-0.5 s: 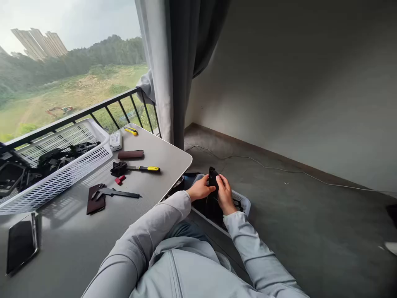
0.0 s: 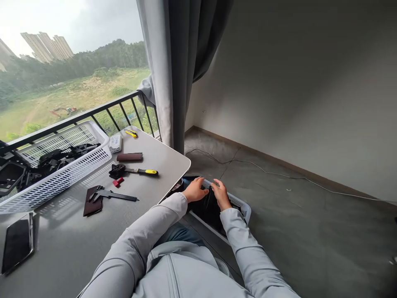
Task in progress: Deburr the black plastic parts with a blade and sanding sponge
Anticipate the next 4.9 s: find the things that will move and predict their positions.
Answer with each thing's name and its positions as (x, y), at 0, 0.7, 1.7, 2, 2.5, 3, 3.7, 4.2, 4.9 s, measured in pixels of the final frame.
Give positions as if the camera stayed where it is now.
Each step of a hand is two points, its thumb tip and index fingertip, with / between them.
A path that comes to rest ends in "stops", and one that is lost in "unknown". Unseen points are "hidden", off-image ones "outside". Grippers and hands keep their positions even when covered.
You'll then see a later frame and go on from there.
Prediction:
black plastic bezel with rectangular opening: hidden (105, 182) (80, 161) (54, 146) (77, 198) (58, 209) (58, 193) stops
black caliper: (113, 195) (113, 195) (113, 195) (113, 195) (113, 195) (119, 196) (70, 182) (80, 178) (80, 179)
left hand: (208, 191)/(207, 179) (90, 174)/(85, 163) (83, 155)/(83, 155) (37, 157)/(39, 155) (63, 186)/(75, 185) (32, 199)/(47, 194) (34, 180)/(57, 175) (36, 180)/(61, 176) (30, 184)/(62, 176)
right hand: (211, 178)/(213, 175) (100, 171)/(96, 172) (65, 152)/(67, 147) (52, 149)/(56, 139) (94, 190)/(80, 183) (121, 197)/(116, 197) (67, 182)/(70, 186) (77, 177)/(78, 179) (81, 178)/(77, 176)

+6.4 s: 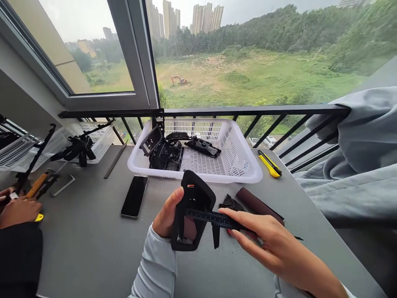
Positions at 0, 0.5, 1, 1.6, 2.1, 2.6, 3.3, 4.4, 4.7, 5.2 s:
black plastic bezel with rectangular opening: (192, 210) (192, 210) (179, 208) (172, 203) (173, 201) (173, 200) (180, 209) stops
black caliper: (222, 221) (222, 218) (212, 237) (207, 241) (206, 244) (206, 242) (217, 206) (225, 202) stops
left hand: (184, 185)/(198, 189) (181, 181)/(192, 183) (164, 175)/(184, 179) (153, 177)/(172, 178) (154, 175)/(174, 178) (155, 174)/(175, 175) (172, 173)/(181, 182) (173, 175)/(181, 182) (174, 175)/(185, 182) (174, 175)/(181, 183)
right hand: (232, 229)/(214, 211) (228, 225)/(214, 207) (219, 247)/(207, 219) (206, 249)/(215, 248) (213, 252)/(199, 239) (215, 251)/(199, 243) (217, 211)/(209, 195) (221, 206)/(214, 189) stops

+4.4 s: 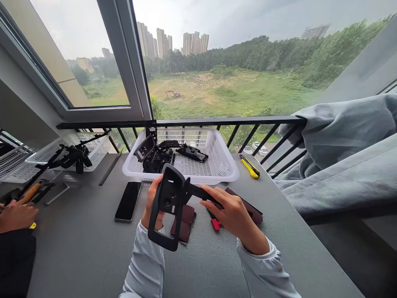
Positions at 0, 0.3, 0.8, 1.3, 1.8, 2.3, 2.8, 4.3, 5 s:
black plastic bezel with rectangular opening: (167, 207) (168, 207) (168, 207) (168, 205) (154, 191) (152, 190) (151, 190) (147, 191) (144, 189)
left hand: (164, 176)/(170, 181) (164, 176)/(173, 181) (164, 176)/(170, 182) (161, 175)/(168, 180) (130, 182)/(139, 176) (127, 185)/(136, 176) (127, 185)/(137, 177) (123, 188)/(132, 175) (122, 189)/(131, 176)

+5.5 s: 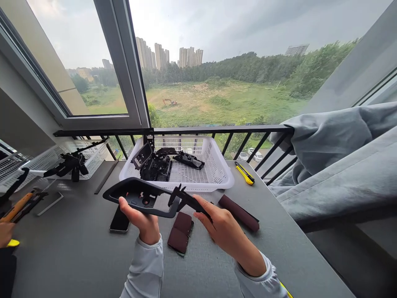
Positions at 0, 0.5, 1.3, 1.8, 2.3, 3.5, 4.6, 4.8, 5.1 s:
black plastic bezel with rectangular opening: (141, 197) (157, 189) (185, 211) (180, 212) (172, 208) (171, 210) (173, 209) (170, 202) (147, 184)
black caliper: (197, 206) (191, 214) (220, 207) (213, 197) (209, 200) (203, 203) (209, 200) (213, 196) (209, 198)
left hand: (121, 198)/(131, 181) (152, 192)/(150, 183) (163, 186)/(183, 186) (173, 188)/(185, 186) (167, 186)/(174, 181) (168, 186)/(175, 183) (165, 189)/(177, 182) (159, 185)/(168, 179) (149, 187)/(142, 180)
right hand: (197, 209)/(190, 195) (188, 218)/(183, 199) (208, 207)/(205, 198) (208, 200)/(206, 186) (206, 202)/(200, 188) (204, 206)/(196, 194) (208, 203)/(202, 190) (212, 201)/(206, 186) (207, 203)/(203, 188)

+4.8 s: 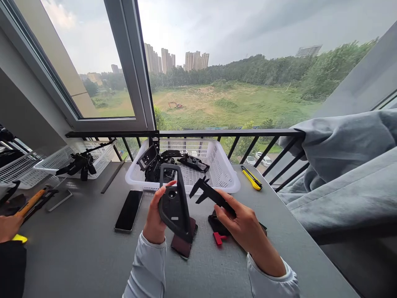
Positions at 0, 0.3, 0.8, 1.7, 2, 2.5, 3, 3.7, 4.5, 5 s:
black plastic bezel with rectangular opening: (174, 204) (152, 185) (152, 192) (154, 187) (165, 198) (174, 233) outside (174, 271) (174, 274) (173, 276)
black caliper: (218, 199) (215, 201) (208, 202) (213, 209) (211, 224) (212, 265) stops
left hand: (164, 187)/(173, 181) (154, 188)/(148, 181) (165, 194)/(145, 184) (155, 186)/(150, 184) (163, 197)/(163, 190) (164, 218)/(171, 219) (173, 260)/(171, 258) (176, 231)/(178, 242) unknown
right hand: (217, 205)/(212, 190) (212, 207)/(208, 192) (206, 207)/(202, 188) (211, 214)/(205, 200) (214, 232)/(205, 219) (189, 253)/(192, 223) (197, 253)/(204, 269) (187, 255)/(190, 245) (190, 255)/(193, 244) (232, 245)/(227, 231)

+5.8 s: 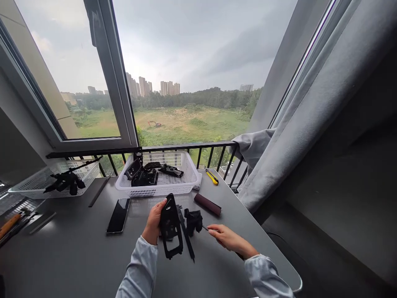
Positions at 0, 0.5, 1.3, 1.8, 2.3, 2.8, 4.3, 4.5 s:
black plastic bezel with rectangular opening: (171, 226) (169, 209) (163, 196) (163, 197) (163, 196) (163, 197) (167, 200) (167, 200)
flat file with yellow and black handle: (218, 237) (205, 208) (185, 188) (186, 190) (186, 190) (184, 186) (172, 188) (171, 187)
crumpled black cloth: (194, 221) (181, 220) (170, 195) stops
small red plastic piece: (190, 223) (192, 227) (185, 213) stops
left hand: (168, 199)/(170, 204) (166, 189)/(167, 189) (163, 183)/(166, 182) (162, 183)/(167, 184) (162, 183)/(166, 183) (163, 183)/(164, 183) (162, 184)/(164, 186) (162, 185)/(163, 187)
right hand: (207, 229)/(204, 231) (197, 203)/(195, 202) (180, 190)/(179, 191) (179, 193)/(177, 192) (179, 192)/(176, 192) (180, 190)/(177, 190) (170, 191)/(166, 191) (170, 192)/(165, 191)

